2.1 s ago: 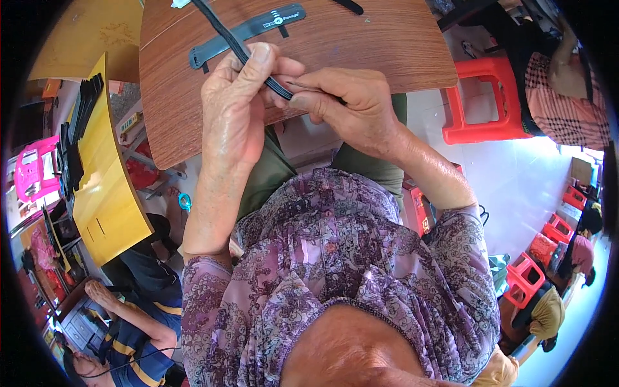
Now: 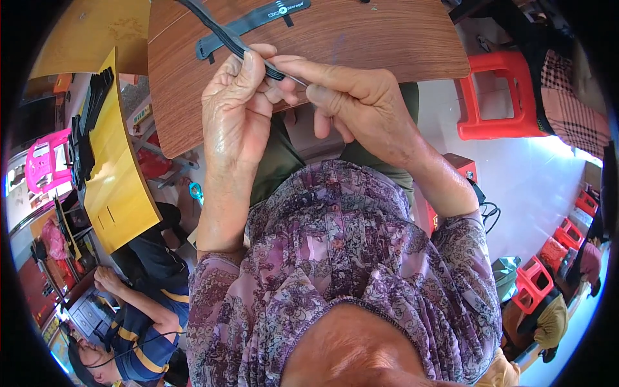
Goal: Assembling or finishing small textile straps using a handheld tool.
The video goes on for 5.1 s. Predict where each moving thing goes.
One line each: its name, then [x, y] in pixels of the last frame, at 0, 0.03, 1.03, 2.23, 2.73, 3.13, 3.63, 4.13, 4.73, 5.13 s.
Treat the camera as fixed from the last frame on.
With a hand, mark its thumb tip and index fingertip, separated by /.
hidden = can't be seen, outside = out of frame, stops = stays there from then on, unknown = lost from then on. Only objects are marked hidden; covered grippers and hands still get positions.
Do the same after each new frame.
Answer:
stack of grey hook-and-loop straps: [228, 41] [227, 41] [208, 44] [188, 59] [190, 57] [196, 55] [195, 57] [211, 49] [209, 46] [213, 54]
thin metal pick tool: [298, 82] [297, 82] hidden [282, 77] hidden hidden hidden hidden hidden hidden
left hand: [246, 53]/[269, 48] [246, 51]/[269, 47] [266, 59]/[264, 54] [259, 67]/[253, 57] [261, 60]/[260, 53] [260, 61]/[257, 55] [253, 66]/[253, 58] [280, 75]/[248, 46] [277, 88]/[272, 66] [270, 72]/[267, 64]
right hand: [311, 91]/[284, 64] [311, 91]/[283, 65] [305, 94]/[282, 76] [290, 88]/[273, 65] [290, 87]/[268, 55] [289, 85]/[260, 59] [284, 85]/[262, 65] [296, 92]/[277, 75] [299, 96]/[282, 86] [307, 97]/[289, 81]

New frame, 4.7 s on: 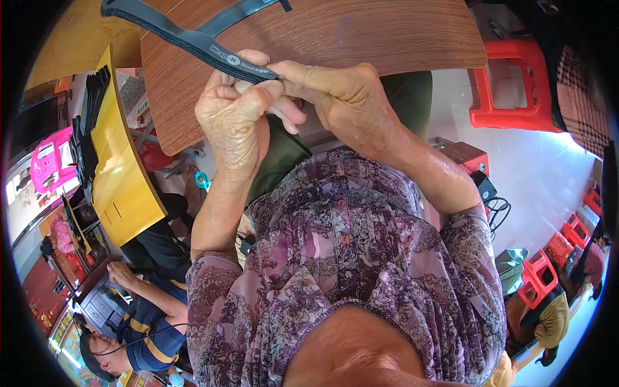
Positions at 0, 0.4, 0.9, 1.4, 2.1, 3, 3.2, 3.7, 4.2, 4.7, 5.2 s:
stack of grey hook-and-loop straps: [193, 43] [200, 50] [215, 53] [236, 61] [243, 67] [254, 72] [255, 69] [276, 86] [306, 86] [312, 78] [303, 94]
thin metal pick tool: hidden hidden hidden [296, 92] [297, 100] [297, 102] [304, 95] [316, 140] [315, 111] [326, 93] [291, 169]
left hand: [273, 82]/[266, 57] [264, 64]/[261, 55] [248, 62]/[267, 68] [257, 70]/[281, 84] [266, 81]/[294, 93] [273, 87]/[295, 100] [278, 88]/[301, 101] [295, 152]/[303, 145] [290, 140]/[305, 147] [288, 150]/[291, 167] [292, 163]/[304, 132]
right hand: [298, 89]/[278, 80] [307, 90]/[286, 73] [306, 97]/[276, 75] [306, 103]/[277, 82] [312, 109]/[291, 92] [308, 111]/[304, 115] [309, 105]/[313, 109] [308, 142]/[307, 140] [312, 140]/[313, 146] [323, 134]/[323, 117] [311, 166]/[317, 161]

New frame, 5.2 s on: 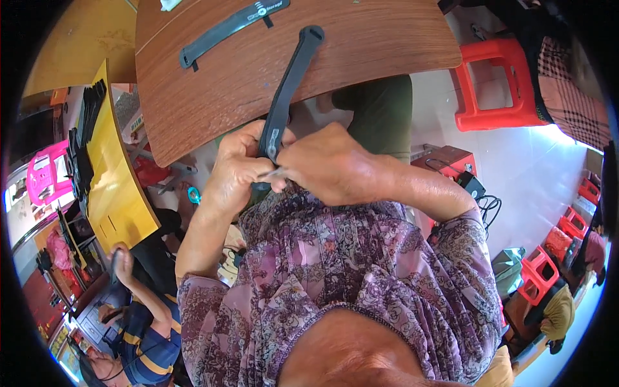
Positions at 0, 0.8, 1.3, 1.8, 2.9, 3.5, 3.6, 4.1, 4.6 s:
stack of grey hook-and-loop straps: [282, 102] [262, 129] [162, 135] outside [117, 12] [139, 46] [149, 46] [187, 66] [182, 73]
thin metal pick tool: [274, 172] [402, 19] outside outside outside outside outside [261, 86] [275, 96]
grey and black hook-and-loop strap: hidden [345, 60] outside hidden outside [150, 6] [150, 6] [150, 6] hidden
left hand: [275, 166]/[286, 137] [242, 181]/[255, 176] [169, 183]/[183, 189] outside [131, 19]/[136, 20] [135, 42]/[166, 30] [144, 46]/[177, 33] [199, 65]/[216, 51] [199, 72]/[219, 59]
right hand: [293, 168]/[297, 164] [397, 37]/[400, 47] outside outside outside outside [258, 3]/[259, 10] [300, 99]/[253, 71] [308, 104]/[274, 78]

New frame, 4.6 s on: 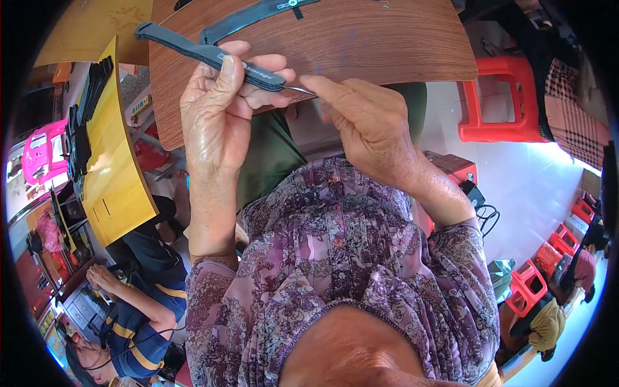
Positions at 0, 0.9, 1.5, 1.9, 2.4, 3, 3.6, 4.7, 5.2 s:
stack of grey hook-and-loop straps: [208, 55] [203, 50] [208, 58] [211, 61] [207, 59] [199, 64] [194, 71] [196, 67] [187, 95]
thin metal pick tool: [302, 91] [287, 96] [293, 93] [293, 98] [290, 99] [289, 99] [276, 97] hidden hidden
left hand: [227, 56]/[247, 46] [247, 67]/[256, 49] [251, 71]/[261, 56] [233, 73]/[259, 64] [244, 76]/[261, 65] [254, 83]/[259, 69] [258, 83]/[256, 70] [258, 80]/[256, 70] [269, 85]/[258, 73]
right hand: [331, 102]/[304, 73] [334, 112]/[293, 83] [327, 109]/[296, 85] [330, 114]/[300, 81] [323, 122]/[302, 88] [321, 125]/[303, 91] [304, 124]/[284, 82] [303, 113]/[280, 86] [293, 113]/[274, 80]

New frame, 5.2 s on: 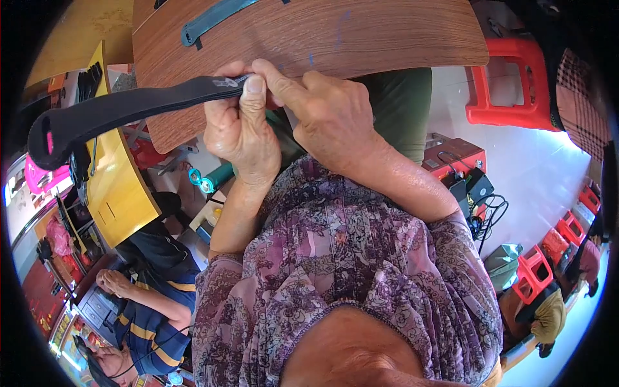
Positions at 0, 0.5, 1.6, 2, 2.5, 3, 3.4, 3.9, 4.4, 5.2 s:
stack of grey hook-and-loop straps: [169, 99] [182, 78] [200, 62] [185, 70] [176, 79] [175, 83] [176, 88] [192, 76] [196, 76] [229, 84]
thin metal pick tool: hidden hidden hidden hidden hidden [272, 94] [269, 102] [253, 110] [259, 130] [287, 137]
left hand: [257, 77]/[244, 65] [240, 69]/[246, 58] [266, 95]/[256, 70] [263, 87]/[252, 69] [261, 85]/[253, 70] [255, 96]/[252, 75] [251, 102]/[250, 82] [251, 109]/[265, 103] [264, 125]/[279, 127] [272, 148]/[284, 160]
right hand: [288, 104]/[263, 71] [288, 91]/[267, 64] [306, 110]/[269, 89] [311, 100]/[268, 77] [295, 93]/[268, 74] [280, 95]/[256, 81] [277, 114]/[253, 92] [278, 119]/[276, 98] [281, 134]/[297, 118] [293, 145]/[293, 141]

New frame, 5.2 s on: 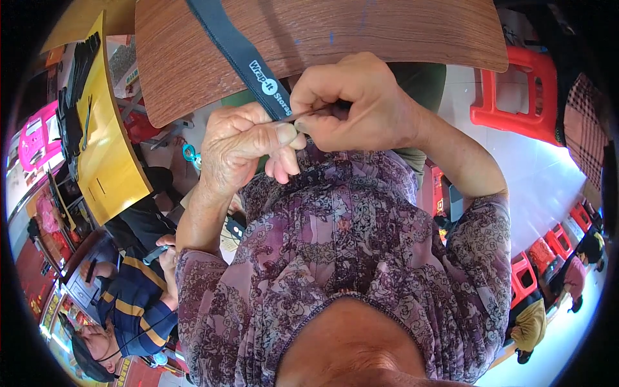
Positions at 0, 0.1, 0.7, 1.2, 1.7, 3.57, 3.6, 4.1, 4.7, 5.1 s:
stack of grey hook-and-loop straps: [242, 53] [249, 54] [268, 57] [295, 70] [312, 68] [169, 136] [147, 133] outside outside outside
thin metal pick tool: [300, 115] [310, 100] [307, 89] [307, 111] [308, 132] [524, 22] [526, 21] [401, 65] outside outside
grey and black hook-and-loop strap: hidden hidden hidden hidden hidden outside outside [341, 77] outside outside
left hand: [283, 126]/[292, 139] [286, 137]/[290, 146] [296, 132]/[301, 130] [289, 147]/[286, 159] [292, 149]/[298, 149] [179, 176]/[186, 175] [168, 175]/[175, 171] [340, 114]/[341, 53] [167, 15]/[162, 15] outside
right hand: [306, 124]/[307, 120] [304, 130]/[309, 126] [307, 133]/[306, 128] [311, 131]/[320, 115] [318, 146]/[331, 128] [495, 26]/[494, 30] [498, 26]/[498, 30] [394, 91]/[401, 77] outside outside

